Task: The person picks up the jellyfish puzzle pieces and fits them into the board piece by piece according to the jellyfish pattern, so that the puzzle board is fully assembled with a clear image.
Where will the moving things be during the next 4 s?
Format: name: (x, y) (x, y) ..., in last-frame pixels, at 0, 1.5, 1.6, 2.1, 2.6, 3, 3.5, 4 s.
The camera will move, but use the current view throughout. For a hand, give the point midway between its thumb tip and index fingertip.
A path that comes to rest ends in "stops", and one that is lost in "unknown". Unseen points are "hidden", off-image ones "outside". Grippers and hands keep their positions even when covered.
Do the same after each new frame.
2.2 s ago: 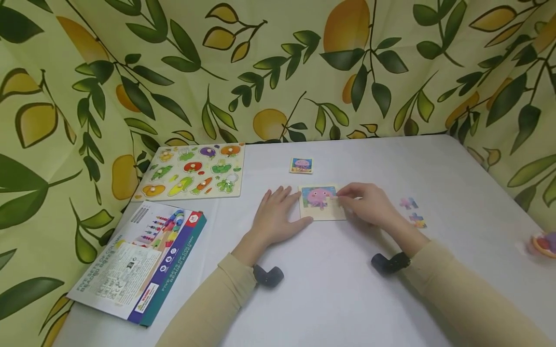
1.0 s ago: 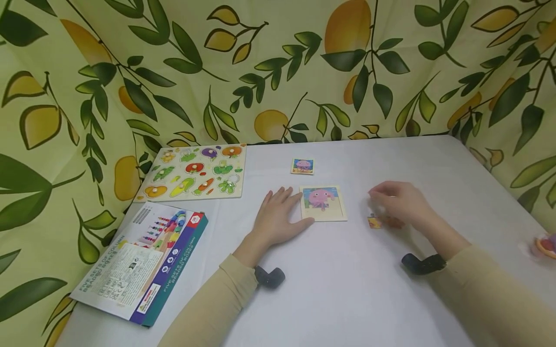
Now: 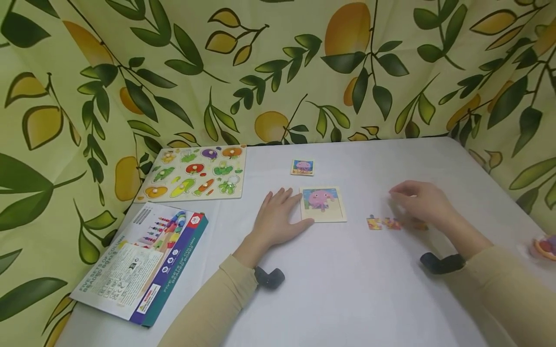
pink and blue jigsaw piece: (410, 205) (410, 205) (410, 205) (409, 205) (409, 204) (407, 201) (404, 194) (386, 195)
right hand: (397, 194) (423, 205) (423, 205) (417, 206) (417, 207) (415, 205) (405, 198) (389, 195)

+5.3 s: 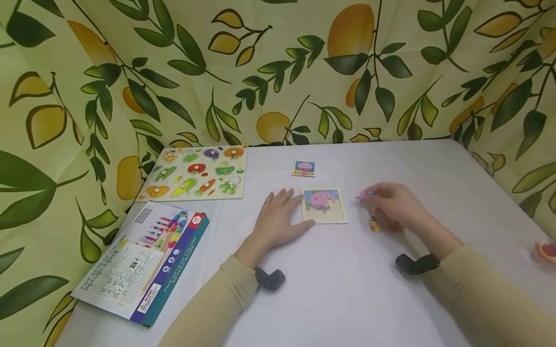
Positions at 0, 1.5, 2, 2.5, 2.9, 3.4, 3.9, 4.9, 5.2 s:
pink and blue jigsaw piece: (365, 195) (348, 197) (340, 201) (336, 203) (334, 203) (332, 204) (330, 204) (330, 205) hidden
right hand: (368, 198) (351, 199) (347, 202) (343, 203) (342, 204) (341, 202) (339, 202) (337, 206) (339, 211)

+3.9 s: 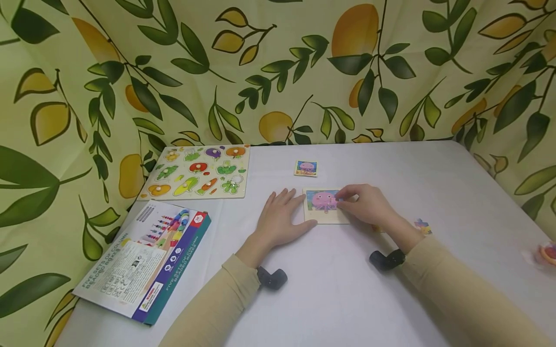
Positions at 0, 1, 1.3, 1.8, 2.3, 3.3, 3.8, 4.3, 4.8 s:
right hand: (341, 202) (339, 206) (341, 211) (338, 215) (338, 206) (338, 206) (338, 208) (340, 208) (343, 206)

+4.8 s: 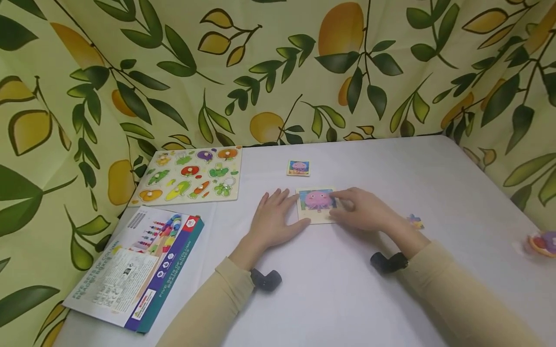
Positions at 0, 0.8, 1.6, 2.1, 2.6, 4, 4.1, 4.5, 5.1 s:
yellow and orange jigsaw piece: hidden (370, 223) (369, 221) (369, 222) (362, 220) (340, 212) (337, 212) (329, 215) (322, 214)
right hand: (335, 204) (363, 208) (370, 219) (372, 224) (366, 221) (344, 211) (342, 211) (334, 212) (327, 212)

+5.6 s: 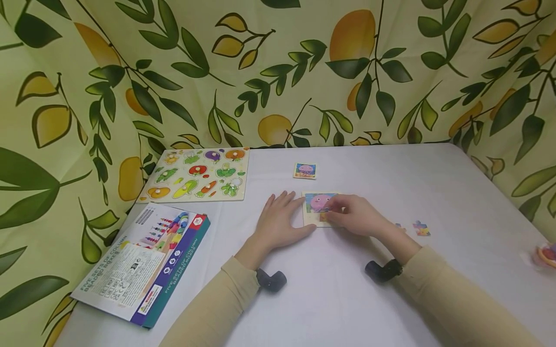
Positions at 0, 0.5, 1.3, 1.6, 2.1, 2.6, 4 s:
yellow and orange jigsaw piece: (324, 216) (320, 217) (315, 217) stops
right hand: (330, 215) (326, 214) (322, 213) (320, 213) (318, 212) (317, 214) (315, 216)

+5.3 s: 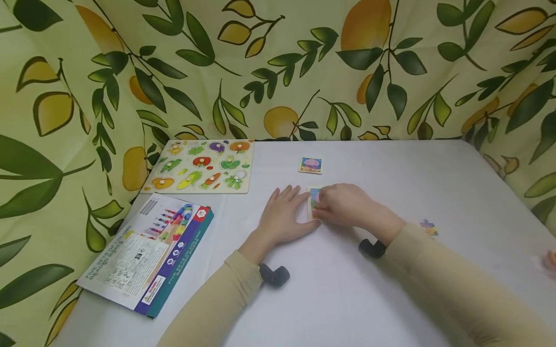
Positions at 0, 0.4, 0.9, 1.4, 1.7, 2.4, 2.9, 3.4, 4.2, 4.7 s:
right hand: (324, 218) (325, 218) (324, 218) (321, 212) (326, 210) (348, 213) (362, 215) (373, 215) (397, 213) (404, 220)

